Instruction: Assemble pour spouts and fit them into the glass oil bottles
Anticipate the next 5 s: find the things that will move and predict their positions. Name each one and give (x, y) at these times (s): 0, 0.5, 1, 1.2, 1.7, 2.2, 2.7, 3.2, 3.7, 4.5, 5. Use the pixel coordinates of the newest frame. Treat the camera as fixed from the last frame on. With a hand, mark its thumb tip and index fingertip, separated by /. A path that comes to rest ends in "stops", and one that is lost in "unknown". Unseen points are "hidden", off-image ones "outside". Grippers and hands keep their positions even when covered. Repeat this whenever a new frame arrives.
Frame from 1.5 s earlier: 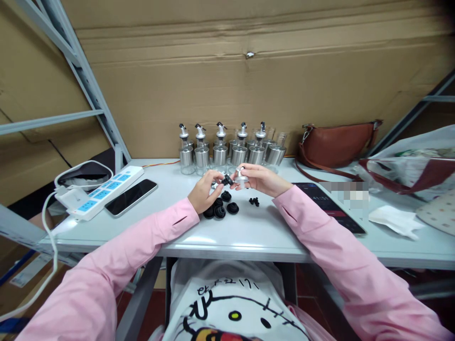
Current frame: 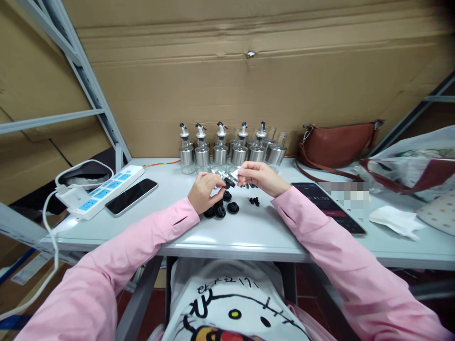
black plastic spout body: (229, 182) (229, 185) (229, 186) (229, 187) (228, 192) (227, 195) (227, 194) (226, 182) (226, 181) (224, 187) (224, 190)
silver spout cover: (235, 176) (234, 179) (234, 181) (233, 183) (232, 188) (230, 190) (230, 190) hidden hidden hidden hidden
left hand: (223, 187)/(224, 187) (223, 190)/(228, 179) (223, 191)/(228, 184) (221, 192)/(227, 184) (221, 199)/(233, 186) (221, 201)/(229, 191) (221, 198)/(231, 190) (225, 187)/(226, 179) (224, 188)/(221, 183) (222, 193)/(215, 195) (221, 195)/(214, 198)
right hand: (237, 172)/(241, 175) (237, 175)/(242, 177) (236, 177)/(242, 178) (236, 180)/(241, 180) (235, 183)/(240, 184) (232, 186)/(237, 186) (233, 185)/(235, 185) (232, 180)/(234, 176) (228, 188)/(229, 178) (229, 194)/(224, 183) (228, 196)/(226, 187)

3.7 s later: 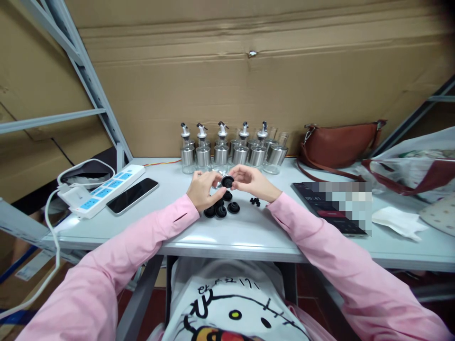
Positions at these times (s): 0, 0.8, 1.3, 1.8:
black plastic spout body: (227, 181) (225, 187) stops
left hand: (225, 188)/(222, 182) (223, 193)/(216, 194) stops
right hand: (230, 188)/(231, 178) (230, 194)/(226, 183) (230, 196)/(227, 187) (229, 196)/(228, 187)

